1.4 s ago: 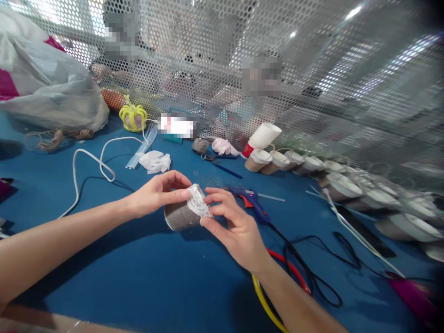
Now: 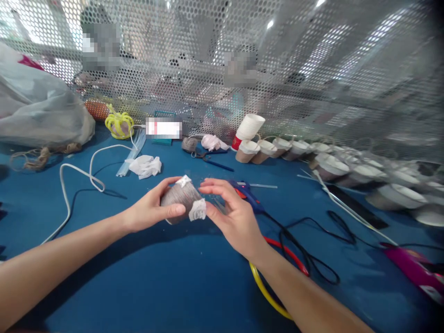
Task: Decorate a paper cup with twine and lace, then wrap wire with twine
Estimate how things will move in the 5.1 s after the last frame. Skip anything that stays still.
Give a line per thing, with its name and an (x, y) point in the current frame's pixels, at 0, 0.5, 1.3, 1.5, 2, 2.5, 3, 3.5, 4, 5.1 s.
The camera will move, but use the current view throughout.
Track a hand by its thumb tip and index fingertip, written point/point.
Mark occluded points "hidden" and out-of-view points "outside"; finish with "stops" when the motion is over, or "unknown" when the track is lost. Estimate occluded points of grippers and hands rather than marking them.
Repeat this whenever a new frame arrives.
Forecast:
twine-wrapped paper cup with white lace trim: (182, 199) (179, 193) (182, 202) (186, 200) (190, 195) (186, 194) (183, 190) (184, 191) (184, 190) (187, 198)
blue hot glue gun: (245, 191) (245, 191) (245, 191) (245, 191) (244, 190) (271, 172) (246, 201) (261, 214) (262, 218) (262, 212)
left hand: (186, 206)/(183, 180) (183, 196)/(177, 178) (185, 196)/(186, 190) (192, 220)/(184, 189) (197, 213)/(191, 181) (193, 209)/(182, 185) (191, 206)/(179, 180) (192, 205)/(181, 184) (193, 202)/(182, 184) (194, 215)/(183, 187)
right hand: (203, 203)/(202, 196) (195, 203)/(198, 209) (195, 204)/(199, 203) (195, 204)/(198, 207) (247, 200)/(254, 201) (255, 193)/(257, 193) (242, 220)/(233, 217) (239, 221)/(237, 224) (239, 226)/(235, 221) (244, 224)/(233, 224)

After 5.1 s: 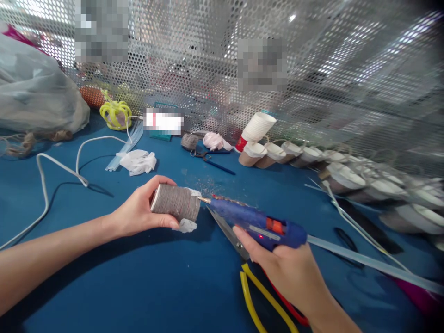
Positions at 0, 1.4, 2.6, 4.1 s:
left hand: (181, 224)/(174, 189) (180, 214)/(174, 189) (178, 230)/(172, 188) (180, 211)/(171, 187)
right hand: (238, 237)/(226, 236) (231, 234)/(252, 266) (235, 225)/(239, 240) (234, 247)/(236, 257)

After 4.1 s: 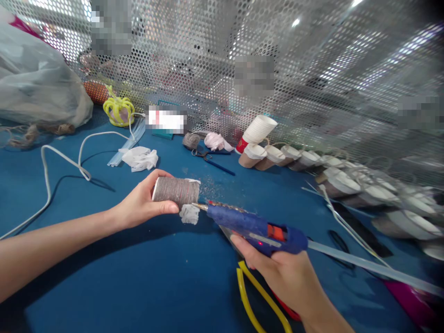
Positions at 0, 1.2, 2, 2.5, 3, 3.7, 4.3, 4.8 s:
twine-wrapped paper cup with white lace trim: (176, 191) (177, 193) (178, 194) (178, 197) (177, 194) (181, 207) stops
blue hot glue gun: (261, 231) (260, 230) (256, 225) (257, 223) (253, 224) (261, 216) (260, 215) (258, 214)
left hand: (182, 206)/(173, 183) (182, 209)/(172, 185) (183, 211)/(174, 185) (183, 215)/(174, 186) (182, 211)/(174, 187) (179, 234)/(177, 188) (178, 243)/(182, 193) (178, 238)/(180, 190)
right hand: (233, 243)/(234, 253) (233, 240)/(228, 241) (231, 232)/(228, 241) (233, 227)/(227, 231) (230, 231)/(225, 236) (236, 222)/(235, 238) (237, 222)/(231, 231) (237, 222)/(233, 234)

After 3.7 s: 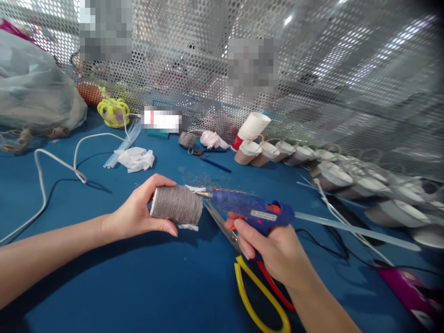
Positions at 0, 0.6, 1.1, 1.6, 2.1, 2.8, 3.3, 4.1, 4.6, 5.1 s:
right hand: (231, 218)/(231, 234) (232, 218)/(227, 227) (232, 218)/(229, 229) (234, 218)/(240, 237) (233, 217)/(240, 237) (236, 217)/(237, 231) (237, 216)/(232, 224) (230, 224)/(224, 228) stops

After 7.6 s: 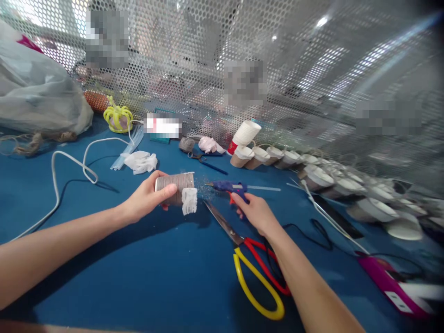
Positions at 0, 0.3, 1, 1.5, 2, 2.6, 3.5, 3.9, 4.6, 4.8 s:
twine-wrapped paper cup with white lace trim: (176, 189) (179, 192) (190, 203) (180, 208) (174, 211) (174, 211) (173, 209) (178, 211) (182, 209) (183, 209)
left hand: (179, 183)/(172, 183) (175, 175)/(180, 191) (186, 215)/(195, 206) (180, 181)/(174, 183) (181, 180)/(174, 184) (182, 183)/(173, 188) (181, 183)/(192, 203) (186, 192)/(187, 195) (187, 212)/(187, 189) (188, 216)/(188, 191)
right hand: (232, 193)/(234, 205) (228, 195)/(231, 193) (198, 213)/(198, 217) (195, 223)/(196, 228) (192, 230)/(190, 236) (192, 231)/(188, 237) (193, 227)/(188, 224) (192, 215)/(191, 208) (194, 213)/(190, 208) (193, 212)/(190, 213)

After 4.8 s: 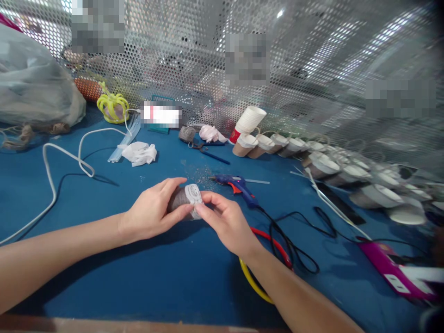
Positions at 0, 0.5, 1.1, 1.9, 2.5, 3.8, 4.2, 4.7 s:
twine-wrapped paper cup with white lace trim: (185, 202) (185, 200) (183, 200) (178, 195) (180, 194) (178, 183) (178, 182) (176, 179)
blue hot glue gun: (239, 185) (239, 185) (239, 185) (239, 185) (239, 185) (247, 190) (240, 192) (237, 194)
left hand: (191, 209)/(190, 183) (196, 204)/(188, 186) (192, 197)/(183, 186) (184, 176)/(186, 188) (182, 172)/(188, 190) (187, 193)/(178, 176) (187, 193)/(177, 175) (186, 188)/(175, 171)
right hand: (196, 205)/(192, 205) (197, 202)/(194, 207) (202, 192)/(197, 195) (200, 195)/(198, 188) (222, 179)/(220, 182) (227, 200)/(221, 201) (224, 202)/(219, 207) (223, 204)/(219, 210)

